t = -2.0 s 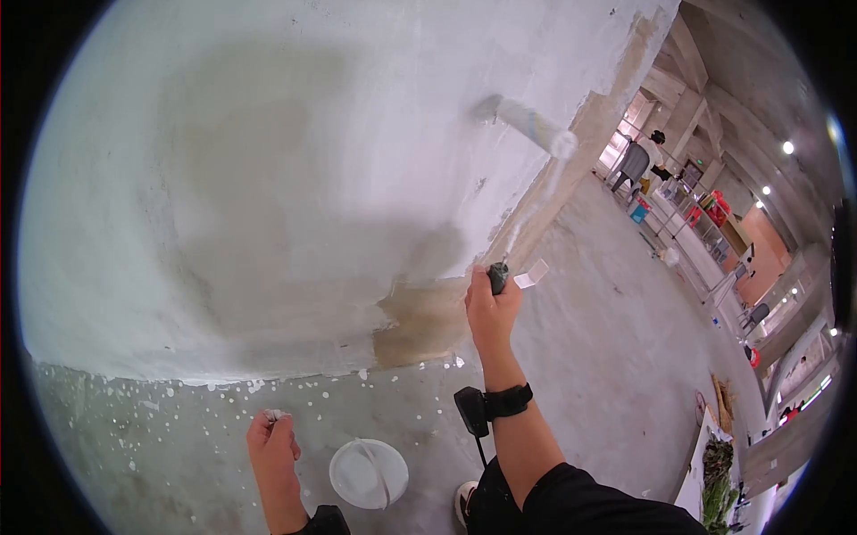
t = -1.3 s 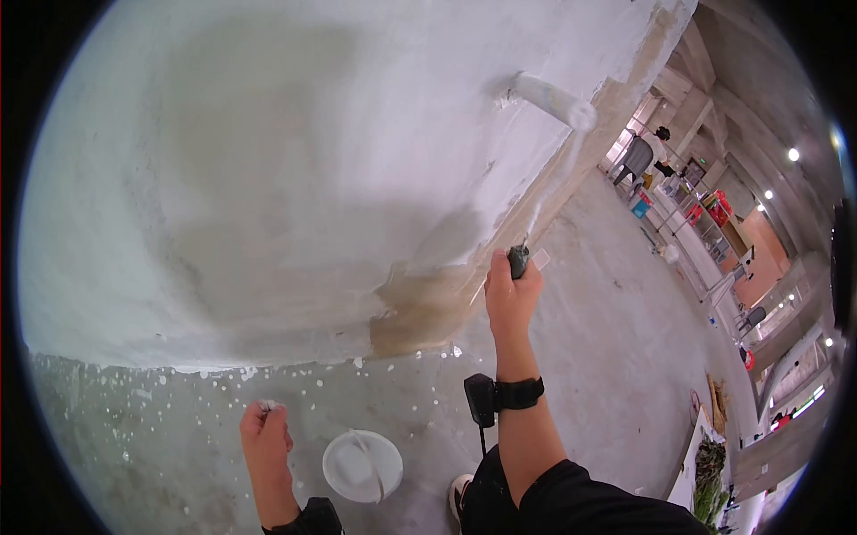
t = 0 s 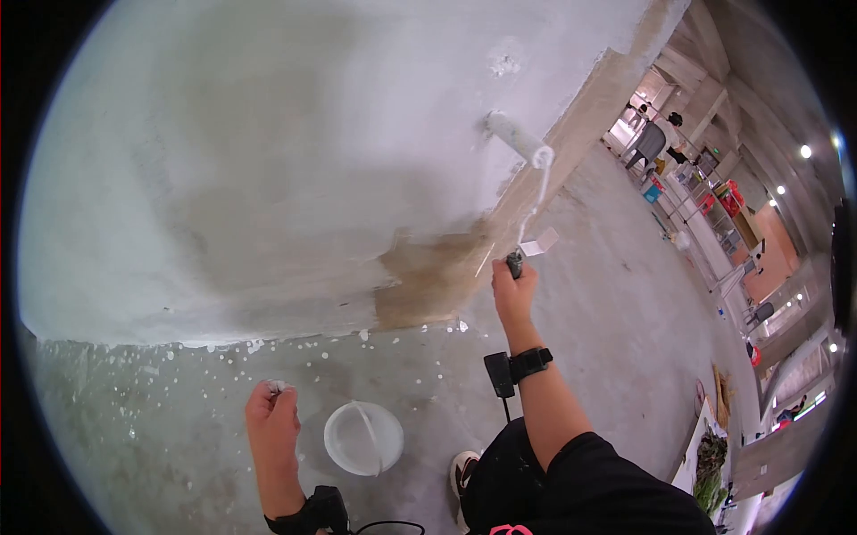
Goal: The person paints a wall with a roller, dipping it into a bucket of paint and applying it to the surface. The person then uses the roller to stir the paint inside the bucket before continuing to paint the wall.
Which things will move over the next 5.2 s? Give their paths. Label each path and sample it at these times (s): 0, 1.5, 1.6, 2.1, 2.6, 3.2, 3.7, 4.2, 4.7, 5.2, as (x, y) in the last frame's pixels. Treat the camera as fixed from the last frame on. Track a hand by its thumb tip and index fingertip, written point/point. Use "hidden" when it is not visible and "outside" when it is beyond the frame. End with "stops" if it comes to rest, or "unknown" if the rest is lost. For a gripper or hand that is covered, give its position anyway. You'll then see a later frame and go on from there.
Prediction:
paint roller with black handle: (540, 190) (540, 186) (555, 194) (555, 190) (582, 187) (528, 204) (536, 169) (518, 212) (540, 156) (535, 165)
right hand: (494, 261)/(496, 274) (502, 256)/(507, 271) (505, 257)/(508, 272) (506, 257)/(508, 272) (516, 270)/(520, 276) (499, 284)/(509, 296) (494, 250)/(499, 264) (493, 295)/(501, 302) (507, 242)/(513, 254) (503, 260)/(513, 272)

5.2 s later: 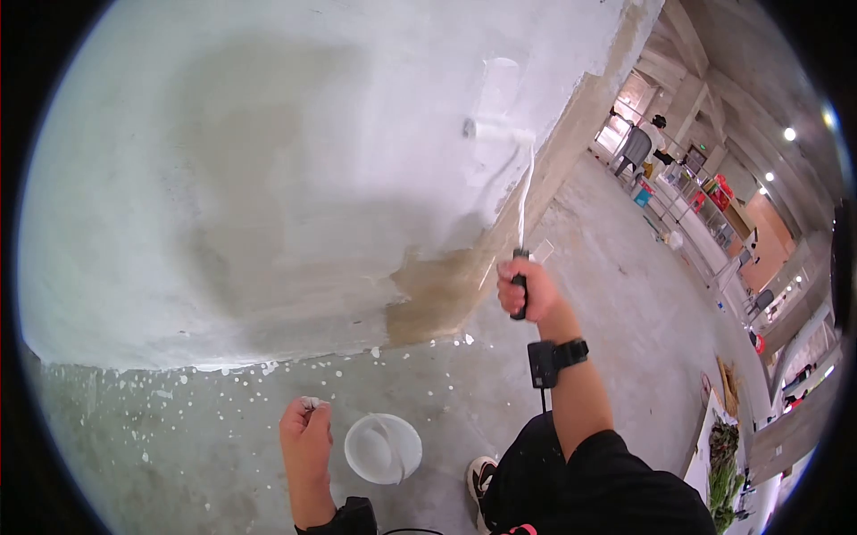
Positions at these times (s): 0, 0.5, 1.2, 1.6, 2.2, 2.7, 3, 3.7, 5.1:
paint roller with black handle: (526, 183) (552, 115) (507, 217) (570, 16) (512, 183) (518, 28) outside (476, 195) (381, 48)
right hand: (505, 267)/(514, 278) (534, 196)/(543, 208) (490, 298)/(500, 307) (550, 99)/(564, 117) (496, 271)/(507, 282) (505, 125)/(523, 143) (491, 12)/(510, 39) (458, 274)/(473, 292) (410, 138)/(399, 162)

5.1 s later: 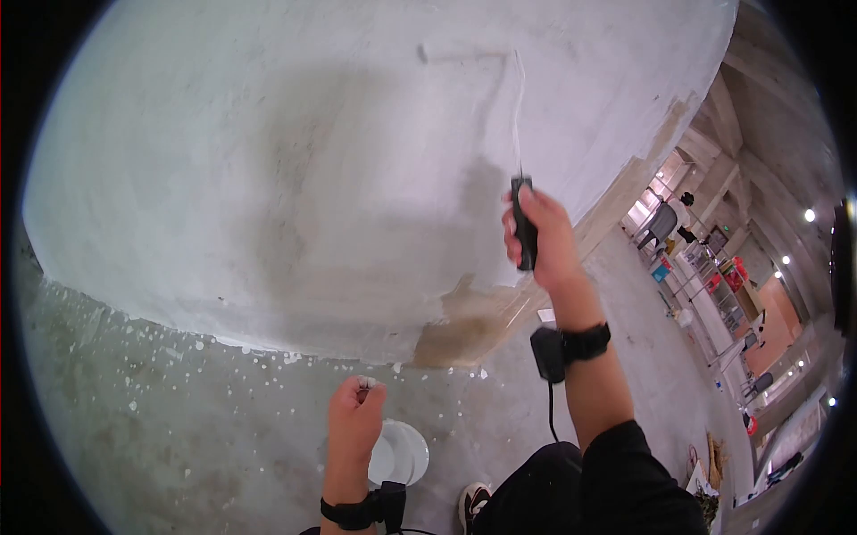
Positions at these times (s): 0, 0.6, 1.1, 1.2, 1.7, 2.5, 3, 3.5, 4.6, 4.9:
paint roller with black handle: (517, 118) (500, 261) (479, 276) (437, 266) (453, 260) (457, 279) (414, 287) (526, 301) (502, 308) (511, 310)
left hand: (380, 386)/(379, 391) (381, 388)/(380, 393) (399, 392)/(399, 399) (401, 390)/(400, 395) (384, 383)/(384, 387) (404, 396)/(403, 401) (402, 393)/(401, 398) (424, 401)/(423, 406) (436, 402)/(433, 406) (436, 413)/(434, 416)
right hand: (525, 187)/(509, 201) (505, 322)/(498, 336) (502, 337)/(502, 347) (483, 324)/(484, 330) (498, 307)/(505, 311) (499, 324)/(507, 325) (459, 321)/(471, 320) (559, 338)/(570, 341) (537, 339)/(550, 338) (545, 337)/(561, 336)

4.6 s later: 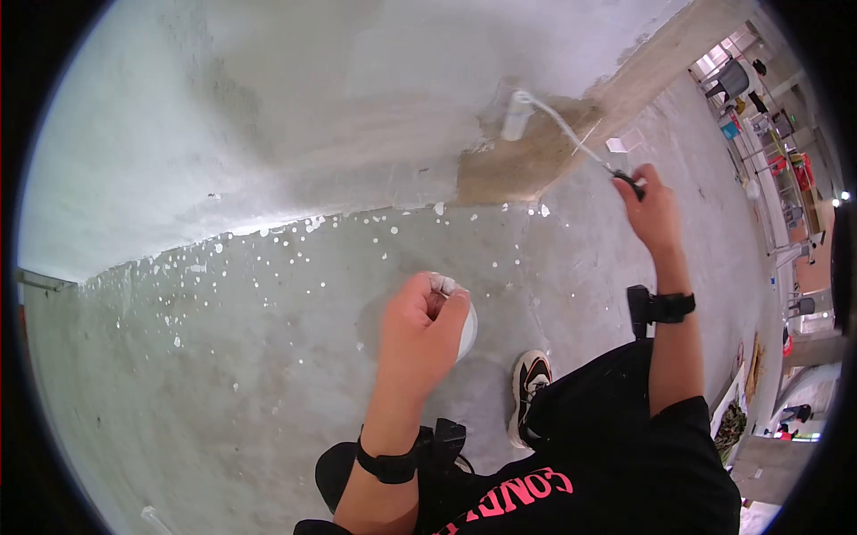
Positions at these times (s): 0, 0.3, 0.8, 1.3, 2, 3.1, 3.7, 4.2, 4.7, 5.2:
paint roller with black handle: (566, 130) (581, 133) (382, 154) (535, 135) (410, 177) (462, 194) (420, 182) (498, 180) (457, 198) (453, 210)
left hand: (462, 292)/(459, 296) (465, 307)/(462, 311) (445, 278)/(444, 285) (446, 282)/(443, 287) (453, 309)/(452, 314) (455, 307)/(453, 314) (434, 283)/(434, 289) (438, 294)/(435, 301) (458, 306)/(452, 312) (462, 305)/(455, 308)
right hand: (618, 180)/(637, 181) (632, 181)/(653, 183) (440, 178)/(466, 171) (592, 177)/(616, 176) (466, 196)/(491, 184) (519, 217)/(542, 205) (464, 202)/(486, 191) (553, 204)/(571, 195) (524, 201)/(528, 191) (511, 204)/(519, 196)

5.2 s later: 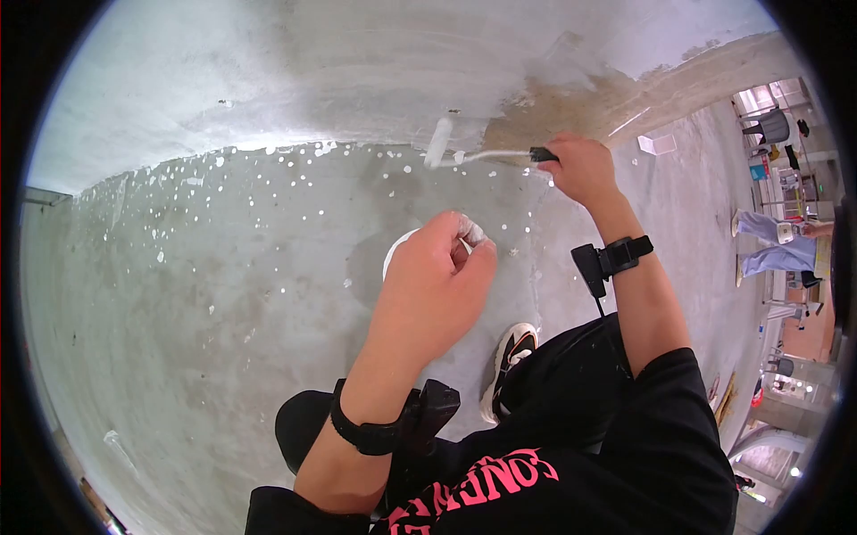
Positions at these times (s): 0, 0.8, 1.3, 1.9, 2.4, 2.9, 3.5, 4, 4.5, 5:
paint roller with black handle: (479, 155) (486, 130) (477, 240) (458, 271) (472, 248) (487, 245) (490, 184) (490, 150) (487, 146) (483, 141)
left hand: (483, 249)/(472, 251) (422, 292)/(407, 280) (386, 289)/(385, 287) stops
right hand: (544, 163)/(553, 157) (556, 152)/(573, 167) (546, 223)/(558, 228) (505, 250)/(526, 256) (531, 230)/(558, 239) (539, 230)/(575, 225) (558, 186)/(589, 183) (540, 155)/(564, 147) (537, 148)/(557, 137) (536, 146)/(558, 139)

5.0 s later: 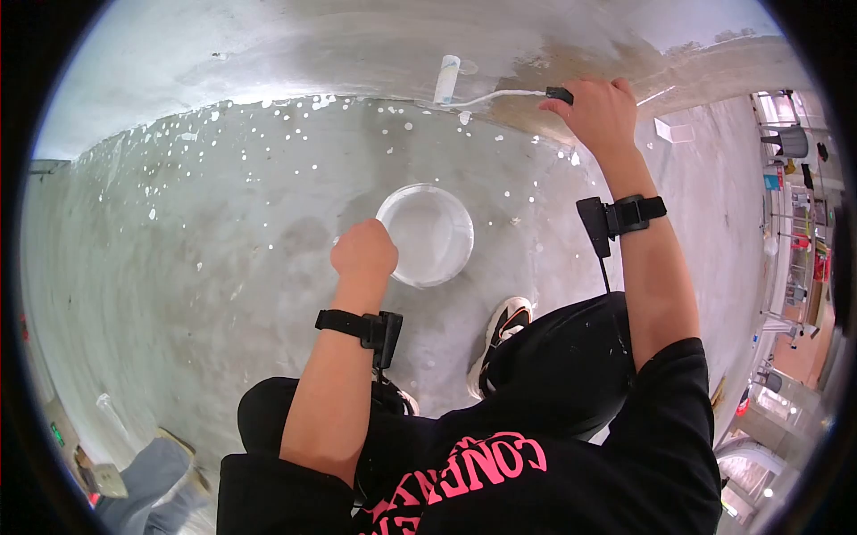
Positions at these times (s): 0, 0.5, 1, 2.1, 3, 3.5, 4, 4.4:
paint roller with black handle: (489, 96) (482, 108) (491, 112) (509, 121) (461, 94) (558, 110) (476, 105) (425, 78)
right hand: (547, 106)/(572, 102) (541, 113)/(568, 113) (549, 117)/(576, 114) (568, 148)/(580, 134) (512, 126)/(526, 123) (601, 152)/(615, 155) (538, 135)/(553, 134) (479, 107)/(496, 108)

